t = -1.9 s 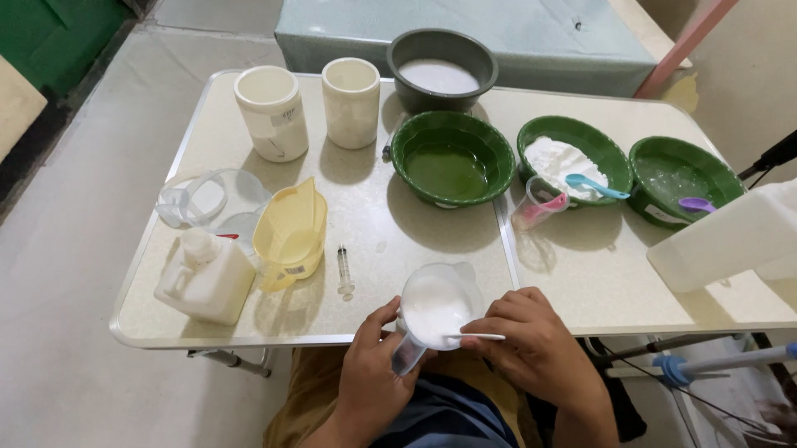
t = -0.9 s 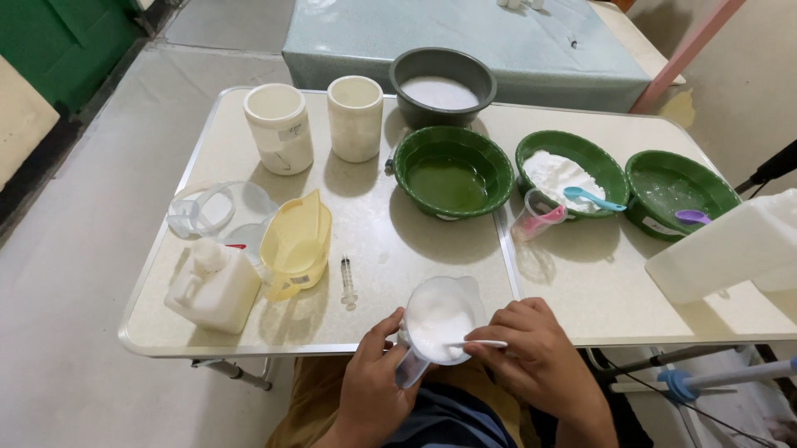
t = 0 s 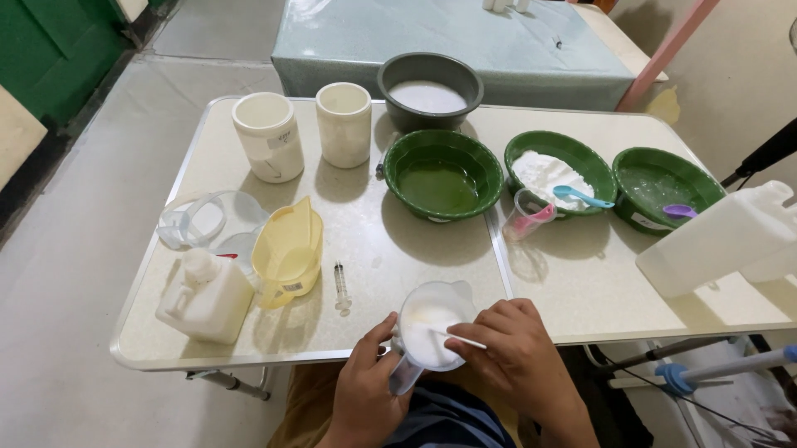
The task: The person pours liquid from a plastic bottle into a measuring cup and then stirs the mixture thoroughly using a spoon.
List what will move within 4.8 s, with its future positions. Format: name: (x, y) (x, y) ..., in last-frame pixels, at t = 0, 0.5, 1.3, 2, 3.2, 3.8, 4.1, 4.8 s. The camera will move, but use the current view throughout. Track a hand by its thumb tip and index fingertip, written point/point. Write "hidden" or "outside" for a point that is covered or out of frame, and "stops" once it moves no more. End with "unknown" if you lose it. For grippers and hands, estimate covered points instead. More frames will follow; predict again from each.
white spatula with yellow tip: (451, 335) (465, 350) (463, 323) (467, 337) (460, 322) (467, 346) (480, 316) (464, 341)
right hand: (451, 349)/(451, 333) (462, 360)/(457, 351) (464, 333)/(465, 323) (468, 349)/(468, 339) (464, 334)/(465, 321) (464, 356)/(462, 341) (482, 326)/(484, 312) (460, 350)/(457, 341)

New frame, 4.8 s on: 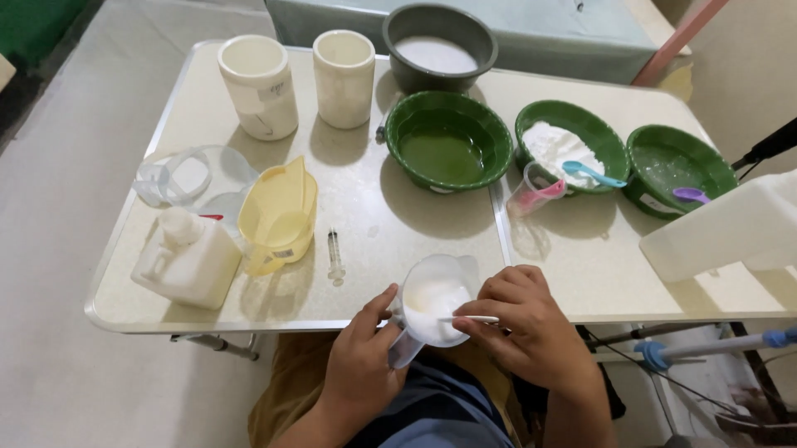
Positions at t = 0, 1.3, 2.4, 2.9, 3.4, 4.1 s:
white spatula with yellow tip: (462, 319) (483, 306) (472, 322) (482, 298) (458, 294) (480, 294)
left hand: (404, 344)/(404, 324) (403, 341)/(400, 342) (402, 343)/(398, 343) (400, 343)/(394, 349) (397, 346)/(399, 334) (402, 341)/(394, 349)
right hand: (457, 328)/(455, 319) (488, 309)/(488, 305) (473, 328)/(473, 323) (483, 307)/(483, 298) (459, 311)/(460, 293) (481, 301)/(483, 293)

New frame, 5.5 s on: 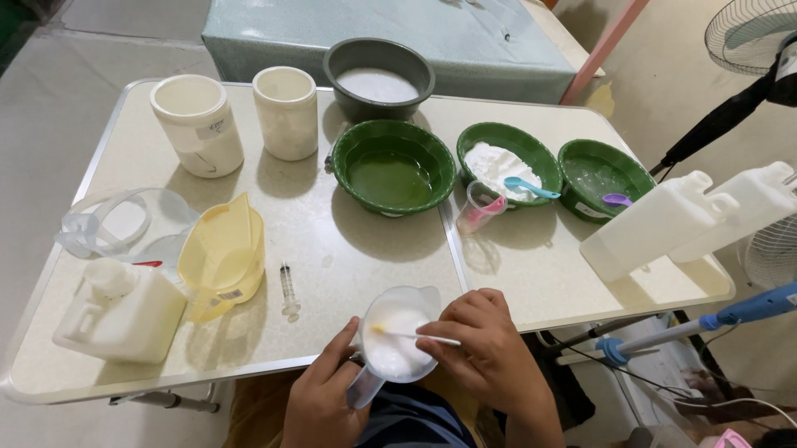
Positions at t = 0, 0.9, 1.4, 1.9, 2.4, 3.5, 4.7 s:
white spatula with yellow tip: (416, 336) (420, 364) (440, 366) (449, 335) (437, 318) (438, 326) (435, 310)
left hand: (370, 371)/(358, 383) (368, 384)/(367, 378) (363, 391)/(357, 399) (365, 378)/(361, 385) (366, 371)/(360, 381) (368, 372)/(352, 389) (371, 366)/(356, 384)
right hand: (419, 348)/(418, 335) (420, 374)/(416, 363) (437, 372)/(433, 363) (451, 339)/(452, 335) (434, 328)/(434, 315) (438, 330)/(441, 327) (434, 317)/(435, 307)

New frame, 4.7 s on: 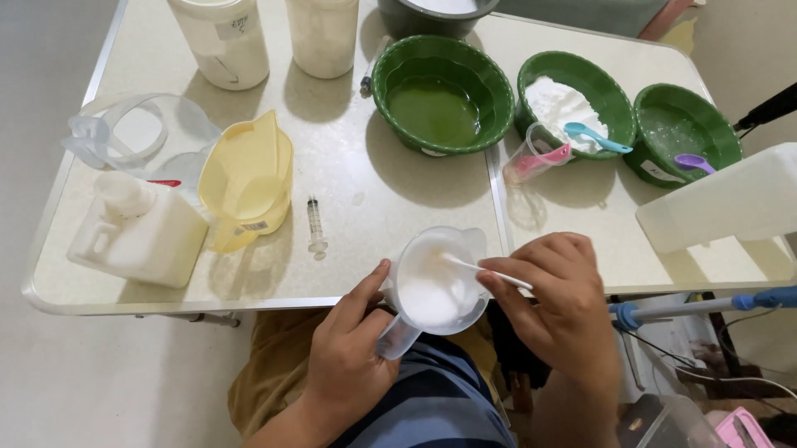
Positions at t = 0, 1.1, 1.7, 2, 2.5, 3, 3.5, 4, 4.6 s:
white spatula with yellow tip: (483, 271) (495, 285) (565, 281) (475, 297) (476, 300) (470, 312) (457, 310) (459, 291) (461, 318)
left hand: (400, 318)/(384, 335) (394, 324)/(384, 340) (420, 333)/(386, 347) (398, 325)/(384, 342) (404, 323)/(382, 343) (403, 326)/(390, 336) (399, 326)/(387, 338) (414, 331)/(385, 340) (406, 322)/(389, 322)
right hand: (481, 279)/(483, 268) (512, 269)/(518, 302) (620, 276)/(607, 275) (473, 305)/(479, 299) (485, 309)/(483, 300) (477, 314)/(476, 311) (450, 316)/(446, 309) (464, 301)/(468, 289) (467, 324)/(464, 318)

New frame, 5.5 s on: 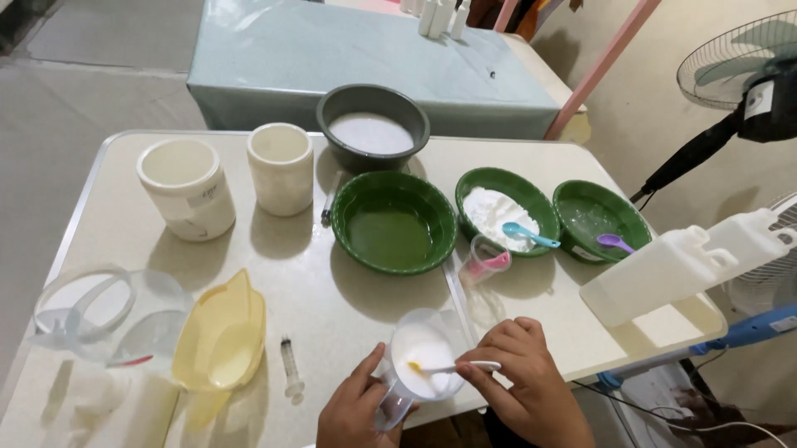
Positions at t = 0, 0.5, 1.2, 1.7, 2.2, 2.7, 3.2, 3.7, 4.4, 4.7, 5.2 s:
clear measuring cup with white mixture: (425, 357) (426, 359) (412, 343) stops
white spatula with yellow tip: (453, 368) (433, 339) (431, 349) (437, 359) (450, 353) (438, 355) (434, 345) (425, 323) (431, 330) (423, 336) (430, 348)
left hand: (417, 398)/(391, 393) (383, 385)/(388, 354) (379, 395)/(378, 371) (382, 422)/(355, 404) outside/(292, 442) outside outside (388, 421)/(354, 361) (402, 388)/(371, 370) (405, 388)/(374, 372) (411, 390)/(373, 392)
right hand: (458, 372)/(456, 365) (436, 340)/(438, 337) (432, 359)/(435, 347) (436, 359)/(438, 351) (449, 356)/(454, 354) (437, 361)/(444, 357) (428, 351)/(441, 347) (422, 326)/(426, 320) (426, 330)/(427, 329) (419, 337)/(422, 335) (434, 358)/(430, 345)

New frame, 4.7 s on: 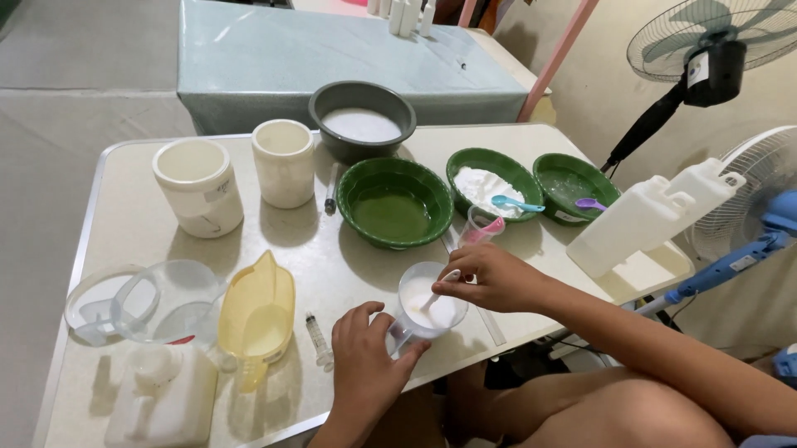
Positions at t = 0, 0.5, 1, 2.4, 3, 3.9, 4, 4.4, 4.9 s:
clear measuring cup with white mixture: (430, 301) (431, 302) (472, 337) (505, 329) (509, 327) (514, 336) (513, 339) (514, 346) (514, 352)
white spatula with yellow tip: (438, 290) (447, 297) (497, 328) (513, 311) (547, 319) (551, 335) (545, 319) (546, 331) (536, 355)
left hand: (425, 343)/(394, 333) (432, 341)/(397, 348) (471, 380)/(427, 390) (495, 373)/(463, 364) (498, 372)/(464, 363) (505, 379)/(486, 369) (504, 381)/(484, 368) (505, 389)/(480, 372) (509, 401)/(488, 370)
right hand: (435, 290)/(436, 291) (452, 304)/(446, 296) (489, 330)/(502, 332) (531, 325)/(516, 316) (546, 325)/(545, 324) (551, 336)/(554, 337) (552, 327)/(547, 324) (549, 337)/(545, 335) (537, 365)/(532, 355)

